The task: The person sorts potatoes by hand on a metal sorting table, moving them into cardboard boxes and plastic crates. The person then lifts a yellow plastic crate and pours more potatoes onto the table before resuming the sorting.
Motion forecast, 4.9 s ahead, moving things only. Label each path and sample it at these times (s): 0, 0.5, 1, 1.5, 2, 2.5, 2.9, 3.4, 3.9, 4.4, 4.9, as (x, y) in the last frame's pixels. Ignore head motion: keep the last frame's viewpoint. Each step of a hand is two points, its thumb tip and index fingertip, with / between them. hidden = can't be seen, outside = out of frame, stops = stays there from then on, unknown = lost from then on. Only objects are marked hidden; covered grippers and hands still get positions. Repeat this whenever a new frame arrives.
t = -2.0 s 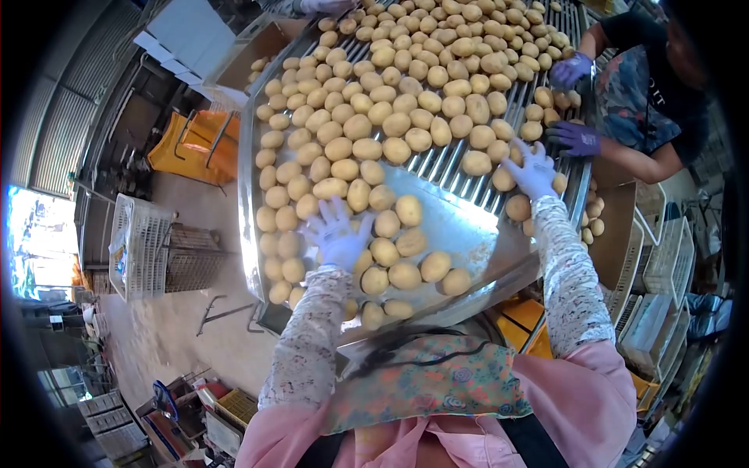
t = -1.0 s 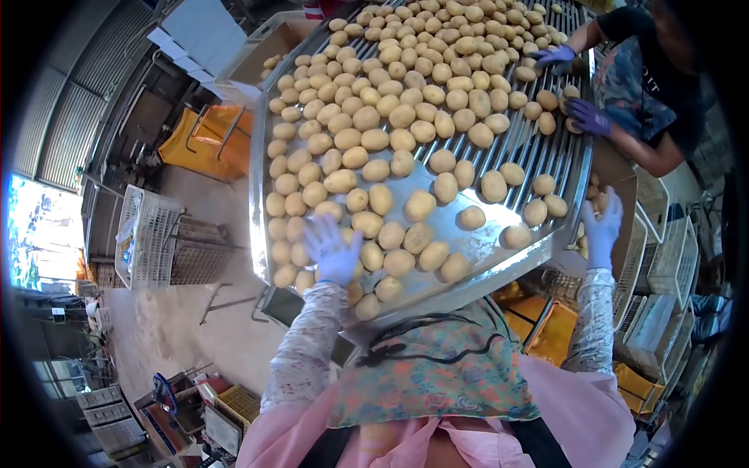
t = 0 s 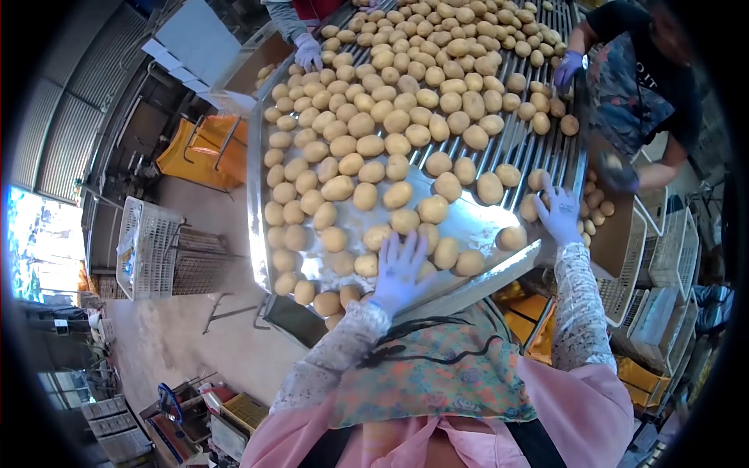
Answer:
oval yellow potato: hidden hidden hidden hidden (412, 290) (597, 219) hidden hidden hidden hidden hidden
round brownish potato: hidden hidden hidden hidden hidden hidden hidden hidden hidden (463, 217) (442, 220)
left hand: (424, 271)/(414, 238) (372, 259)/(352, 235) (333, 189)/(306, 179) (398, 303)/(389, 271) (416, 214)/(405, 189) (399, 303)/(397, 269) (379, 261)/(356, 235) (379, 243)/(368, 223) (446, 246)/(435, 215) (415, 239)/(406, 209) (330, 320)/(320, 296)
right hand: (533, 207)/(538, 182) (399, 273)/(385, 247) (406, 115)/(413, 96) (437, 258)/(427, 229) (420, 309)/(405, 293) (585, 216)/(598, 201) (430, 245)/(419, 223) (396, 251)/(381, 223) (458, 251)/(455, 233) (475, 244)/(477, 215) (444, 280)/(428, 243)

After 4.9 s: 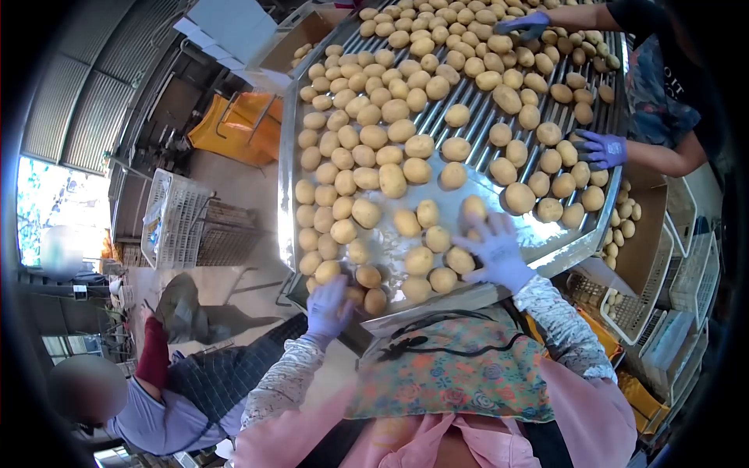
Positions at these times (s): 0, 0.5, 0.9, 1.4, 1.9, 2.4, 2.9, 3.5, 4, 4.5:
round brownish potato: (473, 213) (463, 235) (508, 237) (508, 237) (481, 252) (632, 224) hidden hidden hidden hidden
oval yellow potato: hidden hidden hidden hidden hidden (511, 251) (511, 251) (562, 242) (643, 226) hidden
oval yellow potato: hidden hidden hidden hidden hidden hidden hidden (487, 247) (487, 247) (514, 247)
left hand: (351, 303)/(343, 278) (374, 244)/(366, 216) (443, 210)/(432, 178) (386, 249)/(381, 227) (425, 161)/(416, 146) (376, 264)/(364, 231) (422, 285)/(423, 250) (442, 180)/(436, 156) (385, 201)/(375, 185) (499, 274)/(499, 232)
right hand: (469, 274)/(457, 235) (468, 236)/(465, 226) (515, 171)/(524, 147) (449, 270)/(444, 237) (489, 241)/(485, 224) (626, 214)/(639, 200) (493, 194)/(484, 177) (564, 237)/(568, 215) (634, 223)/(655, 217) (518, 239)/(507, 226)

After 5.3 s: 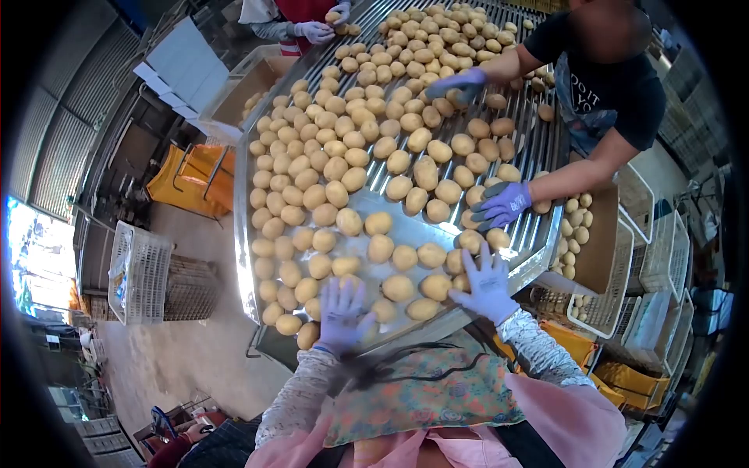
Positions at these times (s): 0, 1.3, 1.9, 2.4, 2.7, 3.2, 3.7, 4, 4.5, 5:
oval yellow potato: (463, 283) (496, 306) (560, 251) hidden hidden hidden hidden hidden hidden hidden
left hand: (377, 315)/(361, 281) (491, 302)/(496, 266) (390, 284)/(368, 257) (365, 273)/(337, 252) (372, 311)/(363, 281) (403, 295)/(392, 264) (396, 312)/(380, 283) (398, 305)/(383, 277) (379, 277)/(356, 252) (363, 317)/(343, 290)
right hand: (457, 288)/(469, 248) (506, 284)/(497, 264) (556, 248)/(557, 237) (410, 290)/(413, 259) (476, 236)/(474, 227) (508, 195)/(517, 186) (465, 234)/(476, 209) (427, 240)/(432, 217) (468, 260)/(474, 242) (439, 284)/(445, 247)

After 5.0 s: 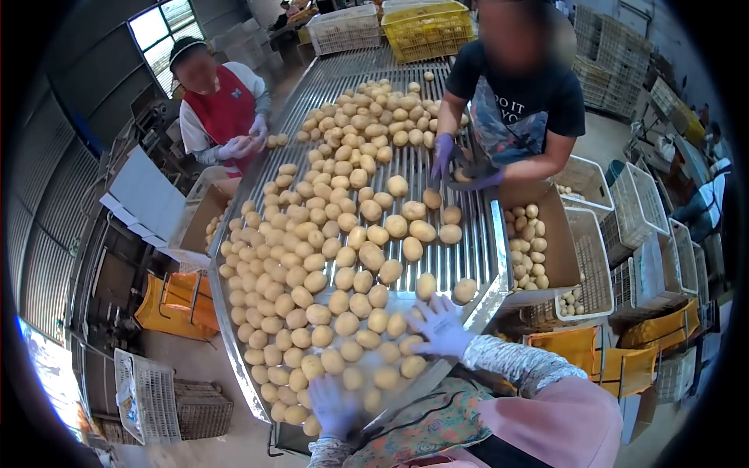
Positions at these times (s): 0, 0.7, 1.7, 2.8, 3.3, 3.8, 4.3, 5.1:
left hand: (357, 394)/(332, 375) (373, 379)/(349, 362) (374, 374)/(350, 359) (427, 408)/(426, 398) (398, 396)/(400, 382) (369, 366)/(342, 348) stops
right hand: (412, 345)/(406, 313) (394, 368)/(382, 347) (388, 366)/(379, 345) (389, 369)/(379, 347) (388, 369)/(377, 347) (384, 367)/(372, 346) (384, 369)/(372, 346) (403, 265)/(401, 257)

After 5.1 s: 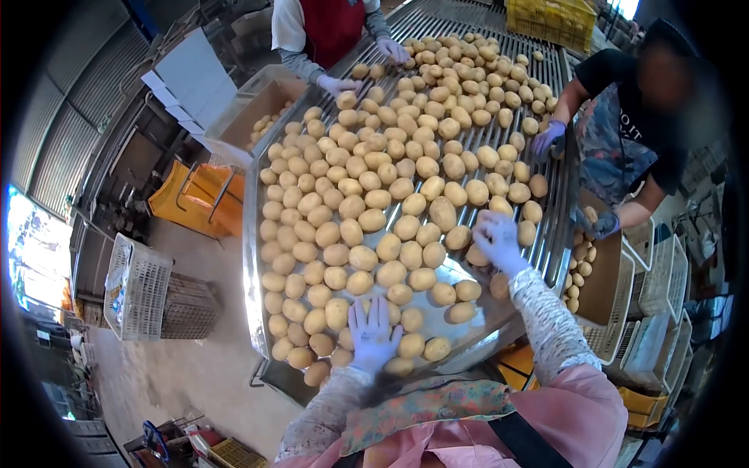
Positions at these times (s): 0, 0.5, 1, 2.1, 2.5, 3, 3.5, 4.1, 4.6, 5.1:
oval yellow potato: hidden hidden (463, 310) (573, 261) hidden hidden hidden hidden hidden hidden
left hand: (399, 329)/(381, 299) (405, 320)/(388, 292) (410, 338)/(389, 310) (367, 332)/(344, 309) (371, 370)/(357, 342) (363, 340)/(346, 319) (395, 327)/(369, 301) (356, 338)/(334, 317) (366, 326)/(342, 299) (397, 371)/(388, 343)
right hand: (475, 238)/(477, 229) (452, 225)/(456, 216) (450, 295)/(449, 278) (555, 261)/(572, 244) (461, 340)/(450, 311) (399, 382)/(382, 372) (450, 269)/(454, 243) (400, 371)/(383, 355) (493, 250)/(496, 227) (446, 305)/(443, 273)

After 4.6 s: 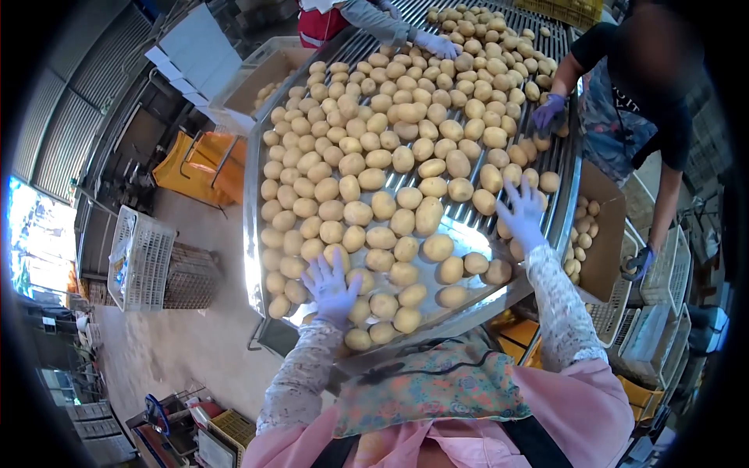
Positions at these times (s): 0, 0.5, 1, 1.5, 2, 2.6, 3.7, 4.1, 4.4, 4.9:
oval yellow potato: hidden hidden hidden hidden hidden hidden (459, 275) (494, 287) (583, 256) hidden
left hand: (363, 282)/(339, 254) (393, 331)/(384, 300) (395, 295)/(378, 264) (402, 260)/(372, 237) (368, 330)/(357, 300) (361, 297)/(354, 268) (443, 271)/(450, 254) (485, 296)/(492, 270) (409, 324)/(417, 293) (408, 313)/(400, 279)
right hand: (493, 210)/(496, 186) (443, 263)/(441, 229) (411, 325)/(398, 314) (504, 189)/(521, 167) (432, 304)/(425, 274) (420, 336)/(410, 329) (566, 250)/(578, 235) (514, 277)/(501, 258) (574, 252)/(587, 242) (454, 284)/(443, 271)

